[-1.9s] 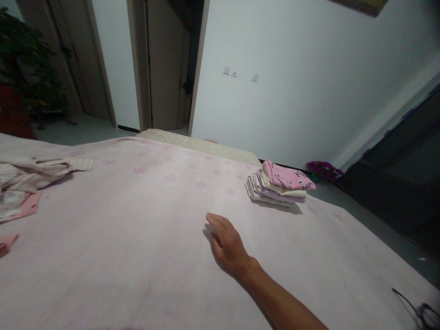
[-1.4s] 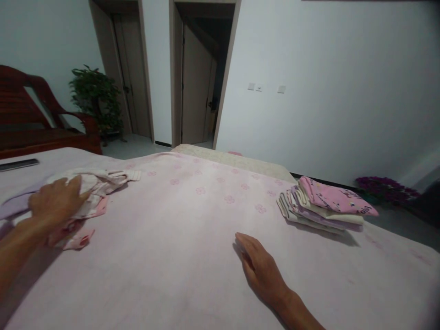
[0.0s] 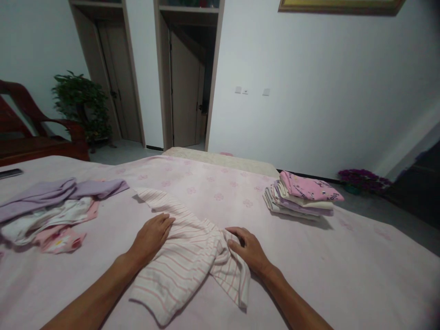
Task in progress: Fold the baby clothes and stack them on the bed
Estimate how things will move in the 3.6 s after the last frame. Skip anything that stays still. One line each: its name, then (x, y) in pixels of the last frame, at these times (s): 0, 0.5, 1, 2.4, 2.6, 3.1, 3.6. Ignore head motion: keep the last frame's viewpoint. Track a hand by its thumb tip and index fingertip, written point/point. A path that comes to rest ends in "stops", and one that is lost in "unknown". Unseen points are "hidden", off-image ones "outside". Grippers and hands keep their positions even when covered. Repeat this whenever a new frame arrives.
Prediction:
cream baby pants with pink stripes: (196, 254) (195, 252) (215, 243) (222, 231) (223, 238) (230, 246) (195, 220)
left hand: (169, 226)/(175, 220) (172, 220)/(172, 222) (189, 214)/(190, 216) (169, 189)/(168, 189) (183, 198)/(182, 199) (235, 248)/(234, 254) (176, 195)/(184, 185)
right hand: (230, 241)/(226, 231) (236, 233)/(232, 233) (256, 223)/(253, 223) (272, 213)/(266, 214) (267, 213)/(262, 213) (255, 222)/(246, 212) (240, 226)/(234, 236)

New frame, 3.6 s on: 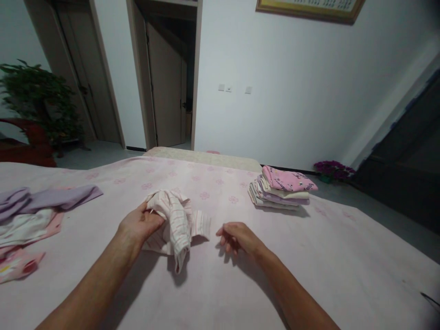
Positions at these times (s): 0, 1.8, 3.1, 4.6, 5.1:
cream baby pants with pink stripes: (173, 223) (222, 266) (212, 255) (210, 257) (209, 258)
left hand: (155, 198)/(164, 187) (141, 257)/(141, 258) (148, 204)/(143, 202) (115, 238)/(109, 242) (145, 208)/(138, 215)
right hand: (223, 224)/(219, 234) (283, 240)/(270, 239) (271, 229)/(269, 215) (292, 256)/(286, 241) (276, 231)/(280, 229)

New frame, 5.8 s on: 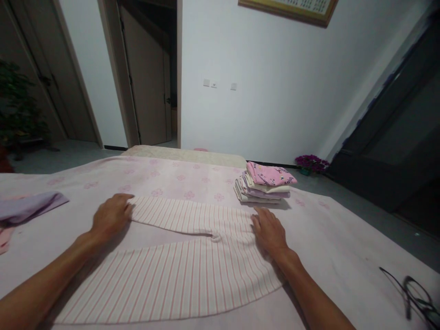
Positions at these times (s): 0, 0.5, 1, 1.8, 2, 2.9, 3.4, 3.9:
cream baby pants with pink stripes: (189, 255) (187, 259) (187, 259) (183, 260) (181, 264) stops
left hand: (134, 203)/(135, 198) (148, 214)/(149, 203) (189, 236)/(193, 235) (199, 257)/(202, 254) (181, 271)/(190, 264) unknown
right hand: (254, 218)/(253, 209) (242, 226)/(244, 213) (242, 226)/(244, 213) (245, 226)/(245, 215) (250, 248)/(244, 243) (274, 295)/(262, 300) (236, 236)/(234, 221) (249, 221)/(245, 217)

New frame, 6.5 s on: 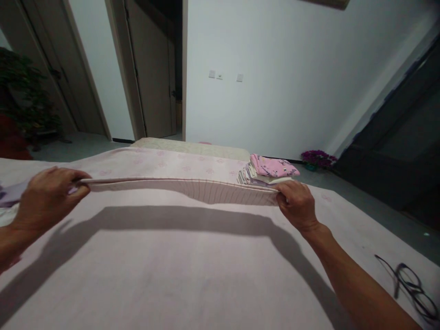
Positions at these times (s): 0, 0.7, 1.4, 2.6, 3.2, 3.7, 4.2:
cream baby pants with pink stripes: (192, 188) (188, 222) (189, 221) (186, 221) (186, 221) (182, 220) (181, 222)
left hand: (89, 185)/(88, 182) (112, 227)/(121, 224) (132, 205)/(133, 207) (142, 215)/(149, 201) (110, 205)/(105, 209) (110, 200)/(104, 205) (110, 200)/(103, 203)
right hand: (280, 195)/(272, 193) (248, 240)/(242, 240) (237, 225)/(236, 228) (241, 220)/(242, 207) stops

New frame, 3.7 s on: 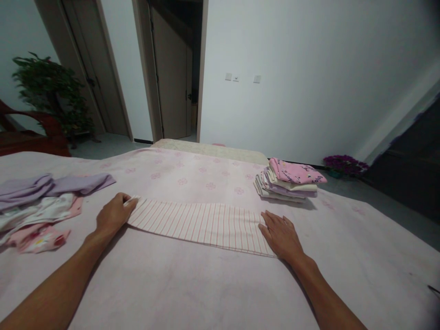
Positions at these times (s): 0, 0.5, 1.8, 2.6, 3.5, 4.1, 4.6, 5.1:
left hand: (136, 198)/(130, 202) (136, 197)/(130, 200) (142, 200)/(131, 200) (168, 216)/(170, 207) (168, 218)/(171, 206) (167, 218)/(170, 204) (154, 214)/(157, 202) (140, 209)/(139, 200)
right hand: (262, 226)/(262, 215) (262, 226)/(262, 215) (278, 219)/(281, 223) (269, 239)/(266, 238) (269, 249)/(271, 255) (247, 226)/(247, 211) (260, 226)/(262, 213) (260, 224)/(263, 212)

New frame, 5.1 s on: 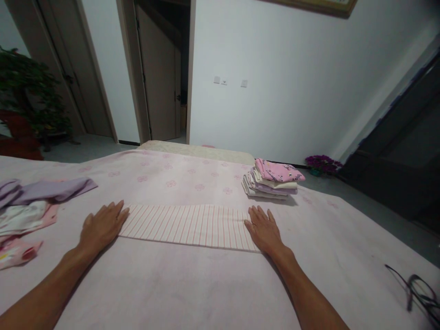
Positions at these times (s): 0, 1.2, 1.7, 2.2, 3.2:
left hand: (124, 213)/(123, 204) (213, 205)/(205, 211) (221, 206)/(214, 214) (221, 204)/(218, 207) (179, 224)/(184, 208)
right hand: (246, 222)/(249, 210) (220, 225)/(217, 224) (222, 225)/(217, 223) (223, 227)/(217, 224) (232, 219)/(238, 207)

